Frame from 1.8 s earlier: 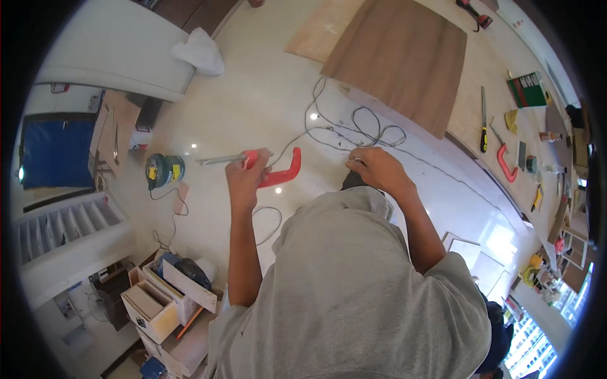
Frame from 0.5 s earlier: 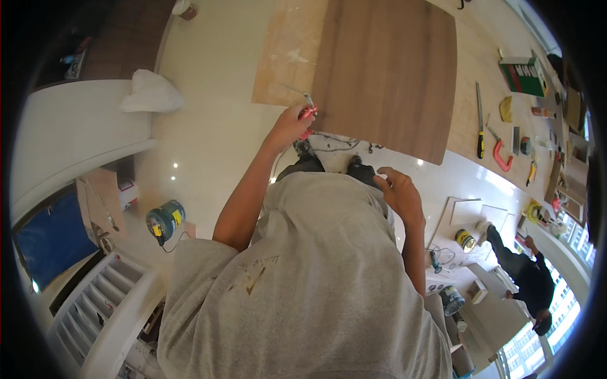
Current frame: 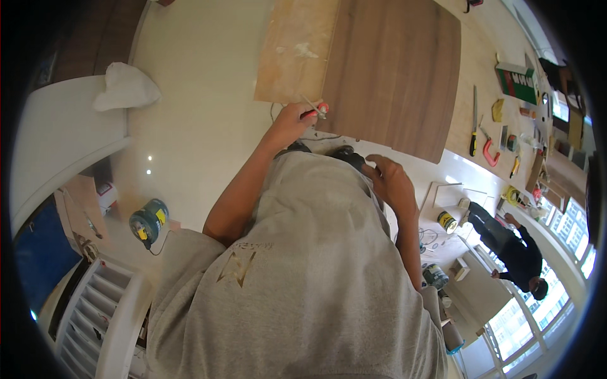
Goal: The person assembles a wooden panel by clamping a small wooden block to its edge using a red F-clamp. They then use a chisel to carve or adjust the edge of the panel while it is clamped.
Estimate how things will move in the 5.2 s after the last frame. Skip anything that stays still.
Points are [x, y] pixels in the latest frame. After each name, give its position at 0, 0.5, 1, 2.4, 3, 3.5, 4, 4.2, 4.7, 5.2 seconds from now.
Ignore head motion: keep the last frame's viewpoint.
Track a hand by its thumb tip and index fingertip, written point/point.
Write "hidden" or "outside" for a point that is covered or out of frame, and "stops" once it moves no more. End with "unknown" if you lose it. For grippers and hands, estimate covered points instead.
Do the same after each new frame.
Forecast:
red C-clamp: [315, 112] [337, 112] [322, 118] [302, 145] [314, 192] [374, 232] [355, 280] [344, 295] [320, 310] [305, 301]
left hand: [314, 119]/[320, 107] [339, 124]/[340, 111] [301, 125]/[304, 126] [300, 121]/[312, 121] [270, 169]/[278, 163] [341, 210]/[337, 208] [322, 289]/[329, 280] [316, 307]/[324, 299] [313, 335]/[306, 330] [300, 323]/[295, 317]
right hand: [367, 166]/[372, 164] [331, 114]/[343, 109] [354, 109]/[359, 114] [314, 151]/[329, 153] [369, 175]/[372, 173] [402, 227]/[412, 225] [348, 265]/[354, 260] [328, 280]/[327, 275] [314, 277]/[312, 275] [304, 257]/[300, 257]

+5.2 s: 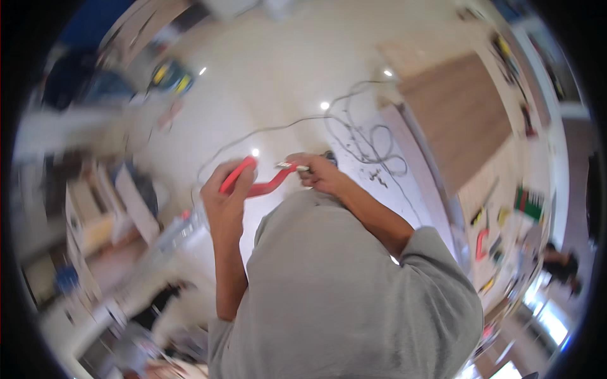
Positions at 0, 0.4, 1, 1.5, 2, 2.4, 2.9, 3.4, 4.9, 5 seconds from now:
red C-clamp: [258, 187] [322, 132] [337, 87] [364, 89] [375, 82] [385, 68] [389, 67] [389, 70] [367, 86] [363, 100]
left hand: [250, 167]/[250, 162] [346, 104]/[342, 102] [348, 49]/[347, 59] [392, 76]/[387, 78] [397, 83]/[397, 82] [403, 74]/[408, 73] [408, 78]/[415, 79] [409, 76]/[416, 76] [358, 99]/[355, 101] [345, 112]/[350, 118]
right hand: [294, 159]/[288, 160] [347, 129]/[340, 130] [369, 129]/[363, 130] [356, 111]/[355, 109] [366, 100]/[365, 98] [375, 93]/[374, 93] [380, 101]/[383, 99] [387, 99]/[390, 97] [359, 105]/[364, 108] [325, 155]/[331, 161]

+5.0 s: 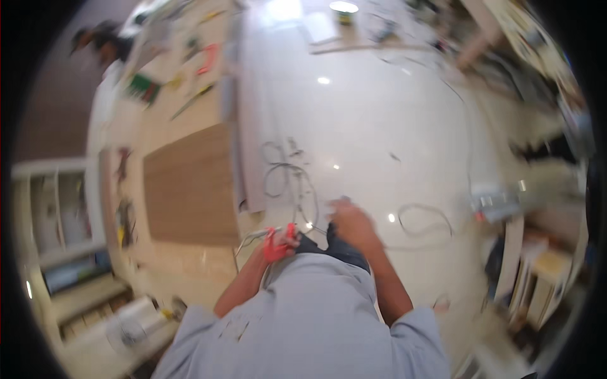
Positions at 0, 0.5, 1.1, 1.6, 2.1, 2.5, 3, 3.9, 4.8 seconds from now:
red C-clamp: [275, 246] [295, 197] [315, 119] [289, 103] [291, 81] [256, 46] [232, 35] [207, 95] [198, 48]
left hand: [297, 243]/[295, 235] [325, 196]/[321, 182] [336, 121]/[338, 114] [305, 88]/[303, 89] [277, 68]/[291, 66] [241, 28]/[258, 21] [223, 17]/[244, 9] [224, 70]/[231, 68] [200, 49]/[207, 44]
right hand: [333, 219]/[331, 209] [401, 253]/[403, 251] [398, 171]/[398, 173] [383, 96]/[385, 98] [341, 28]/[343, 31] [269, 16]/[269, 21] [216, 17]/[214, 19] [200, 79]/[200, 81] [187, 40]/[183, 42]

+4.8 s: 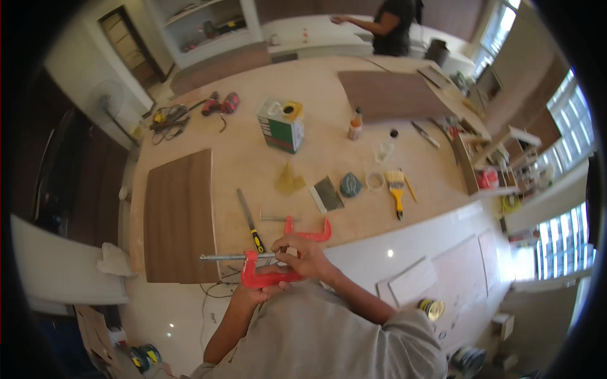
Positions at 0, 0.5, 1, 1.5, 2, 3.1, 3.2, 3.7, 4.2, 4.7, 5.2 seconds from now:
red C-clamp: [263, 277] [271, 271] [258, 271] [255, 272] [254, 276] [261, 263] [262, 263] [268, 261] [273, 263] [281, 261] [291, 260]
left hand: [275, 266]/[289, 269] [281, 263]/[287, 263] [276, 260]/[278, 263] [277, 263]/[276, 265] [274, 266]/[289, 266] [282, 252]/[290, 255] [284, 252]/[295, 252] [287, 252]/[298, 246] [293, 251]/[300, 253] [295, 252]/[292, 257] [300, 253]/[299, 259]
right hand: [279, 257]/[277, 250] [289, 248]/[286, 244] [277, 253]/[274, 241] [277, 258]/[275, 247] [288, 263]/[278, 259] [292, 260]/[289, 238] [292, 263]/[290, 238] [299, 253]/[292, 237] [297, 249]/[288, 249] [306, 246]/[307, 253] [309, 263]/[311, 242]

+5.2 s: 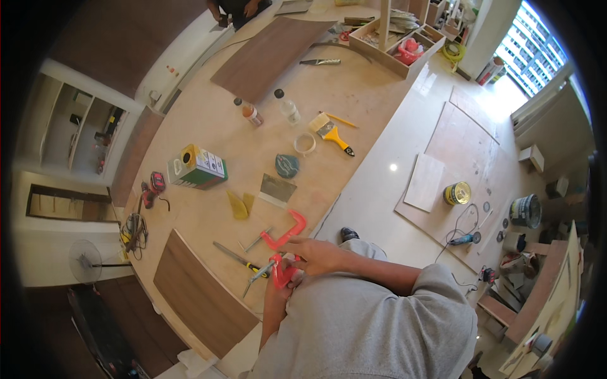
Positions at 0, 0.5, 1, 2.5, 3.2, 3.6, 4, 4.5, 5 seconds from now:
red C-clamp: [282, 273] [283, 282] [278, 282] [298, 346] outside outside outside outside outside
left hand: [288, 259]/[291, 263] [285, 274]/[290, 268] [278, 298]/[270, 298] [297, 356]/[291, 352] [399, 346]/[404, 345] [360, 366]/[356, 365] outside/[338, 378] outside outside
right hand: [293, 268]/[281, 250] [289, 304]/[273, 263] [269, 284]/[271, 279] [289, 345]/[288, 338] outside outside outside outside outside

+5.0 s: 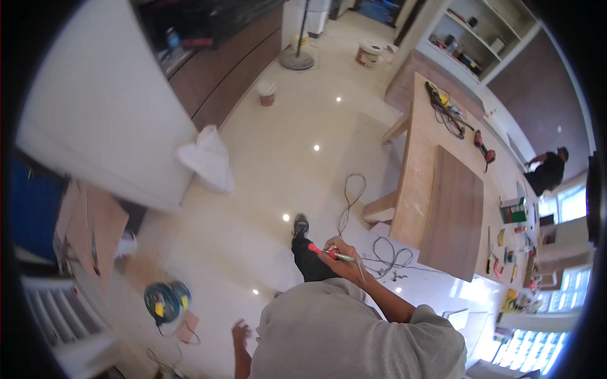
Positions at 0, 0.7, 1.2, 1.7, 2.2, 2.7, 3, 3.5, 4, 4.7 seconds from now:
red C-clamp: [324, 253] [351, 122] [370, 90] [392, 70] [421, 61] [436, 68] [435, 72] [432, 69] [423, 60] [365, 68]
small wooden block: hidden hidden hidden hidden [472, 68] [472, 68] [472, 68] [473, 71] [471, 51] [404, 84]
left hand: [246, 325]/[242, 317] [243, 201]/[242, 200] [261, 114]/[262, 115] [309, 79]/[307, 82] [374, 67]/[370, 66] [459, 72]/[459, 72] [468, 77]/[471, 76] [471, 75]/[474, 75] [462, 60]/[468, 53] [401, 93]/[395, 101]
right hand: [321, 255]/[328, 248] [344, 124]/[350, 122] [367, 89]/[372, 92] [391, 69]/[394, 72] [423, 63]/[426, 65] [438, 68]/[439, 69] [435, 71]/[436, 73] [432, 68]/[432, 69] [423, 58]/[423, 61] [361, 64]/[359, 64]

